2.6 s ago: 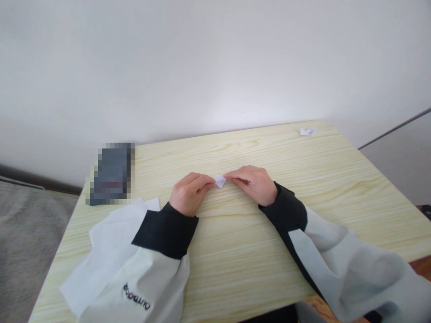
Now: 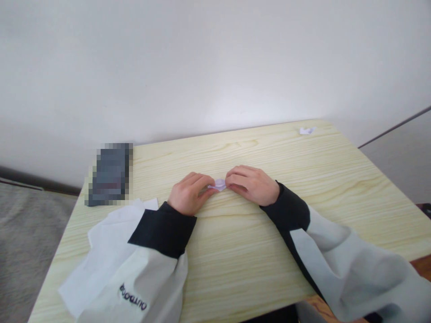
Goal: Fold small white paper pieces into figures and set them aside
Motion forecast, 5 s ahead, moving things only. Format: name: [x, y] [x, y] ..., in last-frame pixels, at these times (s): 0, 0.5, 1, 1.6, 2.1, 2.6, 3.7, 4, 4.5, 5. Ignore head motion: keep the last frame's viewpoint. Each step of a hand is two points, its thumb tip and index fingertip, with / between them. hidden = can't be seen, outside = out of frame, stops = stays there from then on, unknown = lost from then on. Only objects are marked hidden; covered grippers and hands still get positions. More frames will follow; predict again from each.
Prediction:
small folded white paper figure: [220, 185] [220, 180] [220, 183] [218, 179] [220, 183] [233, 169] [310, 138] [312, 136] [314, 136] [314, 132]
left hand: [218, 189]/[215, 186] [211, 185]/[215, 185] [212, 183]/[216, 182] [211, 182]/[212, 181] [210, 182]/[210, 182] [221, 181]/[220, 174] [227, 188]/[226, 171] [235, 189]/[234, 174] stops
right hand: [228, 185]/[226, 188] [231, 179]/[228, 182] [228, 182]/[225, 182] [227, 182]/[227, 177] [226, 183]/[226, 178] [243, 161]/[240, 164] [320, 139]/[317, 138] [320, 138]/[318, 138] [325, 136]/[319, 136] [323, 124]/[318, 121]

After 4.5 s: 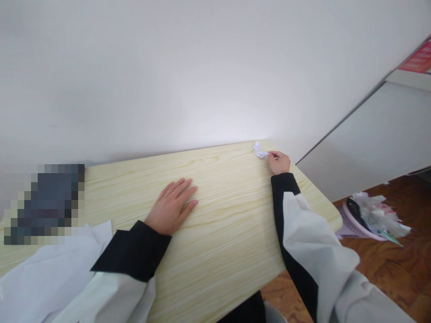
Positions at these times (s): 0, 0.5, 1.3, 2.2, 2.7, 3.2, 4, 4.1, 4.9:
small white paper square: hidden hidden hidden hidden hidden hidden [96, 239] [95, 238] [83, 257]
left hand: [196, 203]/[197, 190] [195, 203]/[196, 189] [195, 203]/[196, 189] [196, 203]/[196, 189] [196, 202]/[196, 190] [165, 209]/[168, 198] [103, 247]/[103, 236] [104, 243]/[109, 226] [103, 242]/[107, 233]
right hand: [269, 154]/[267, 154] [267, 145]/[264, 143] [262, 146]/[260, 145] [266, 151]/[267, 151] [248, 161]/[249, 155] [186, 190]/[182, 188] [181, 193]/[178, 191] stops

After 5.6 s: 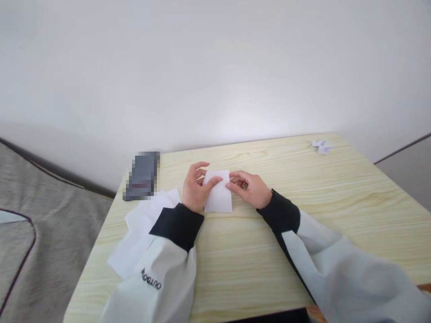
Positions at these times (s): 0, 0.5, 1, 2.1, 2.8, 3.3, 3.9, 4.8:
small white paper square: [218, 191] [221, 181] [225, 184] [224, 186] stops
left hand: [222, 177]/[208, 164] [220, 182]/[209, 168] [219, 175]/[219, 181] stops
right hand: [228, 186]/[228, 180] [231, 181]/[234, 182] stops

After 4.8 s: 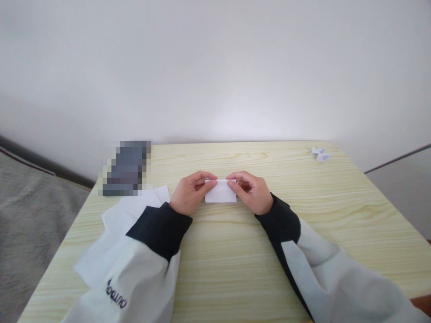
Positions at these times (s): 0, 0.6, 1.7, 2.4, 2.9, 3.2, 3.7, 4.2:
small white paper square: [221, 190] [221, 191] [221, 198] [220, 198] [221, 195] [224, 198] [237, 192] [225, 200]
left hand: [219, 182]/[217, 181] [220, 184]/[216, 181] [222, 186]/[221, 191] [221, 189]/[221, 192] [220, 186]/[220, 189] [224, 190]/[224, 192] [215, 189]/[214, 192] [223, 192]/[225, 193]
right hand: [229, 185]/[227, 181] [229, 184]/[227, 182] [228, 189]/[228, 190] [231, 191]/[231, 193] [234, 189]/[231, 185] [229, 192]/[227, 194] [242, 183]/[241, 187] [230, 193]/[229, 195]

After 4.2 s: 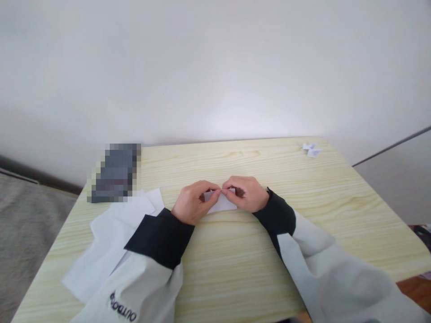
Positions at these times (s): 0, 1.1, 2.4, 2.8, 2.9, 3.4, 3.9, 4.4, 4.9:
small white paper square: [221, 200] [224, 200] [221, 190] [223, 191] [222, 191] [222, 191] [222, 195] [221, 201] [223, 207]
left hand: [218, 192]/[220, 193] [216, 190]/[217, 195] [219, 199]/[218, 183] [219, 198]/[220, 182] [219, 198]/[220, 183] [219, 198]/[220, 183] [218, 193]/[220, 185] [218, 191]/[217, 190] [221, 195]/[221, 197]
right hand: [225, 192]/[224, 194] [236, 188]/[236, 192] [232, 188]/[222, 187] [234, 187]/[223, 187] [234, 187]/[223, 187] [236, 189]/[224, 187] [225, 189]/[225, 184] [225, 191]/[225, 190] [226, 197]/[225, 198]

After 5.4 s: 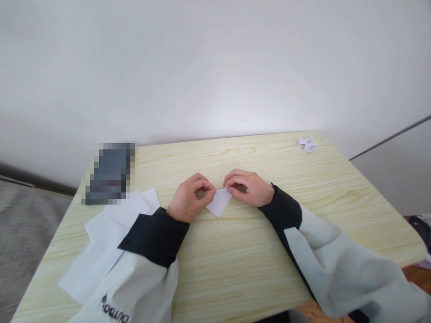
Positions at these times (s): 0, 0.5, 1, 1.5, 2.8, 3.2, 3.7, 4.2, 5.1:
small white paper square: [219, 201] [220, 203] [223, 203] [218, 206] [225, 200] [223, 184] [221, 173] stops
left hand: [215, 190]/[213, 194] [216, 191]/[215, 195] [218, 191]/[219, 194] [214, 191]/[213, 200] [217, 196]/[221, 196] [213, 191]/[218, 190] [218, 196]/[221, 185] [219, 198]/[222, 186] [223, 197]/[227, 185]
right hand: [230, 190]/[226, 192] [223, 193]/[223, 196] [227, 192]/[228, 197] [234, 193]/[235, 198] [230, 190]/[230, 191] [225, 204]/[222, 192] [231, 178]/[228, 178] [229, 177]/[229, 179] [227, 175]/[233, 176]

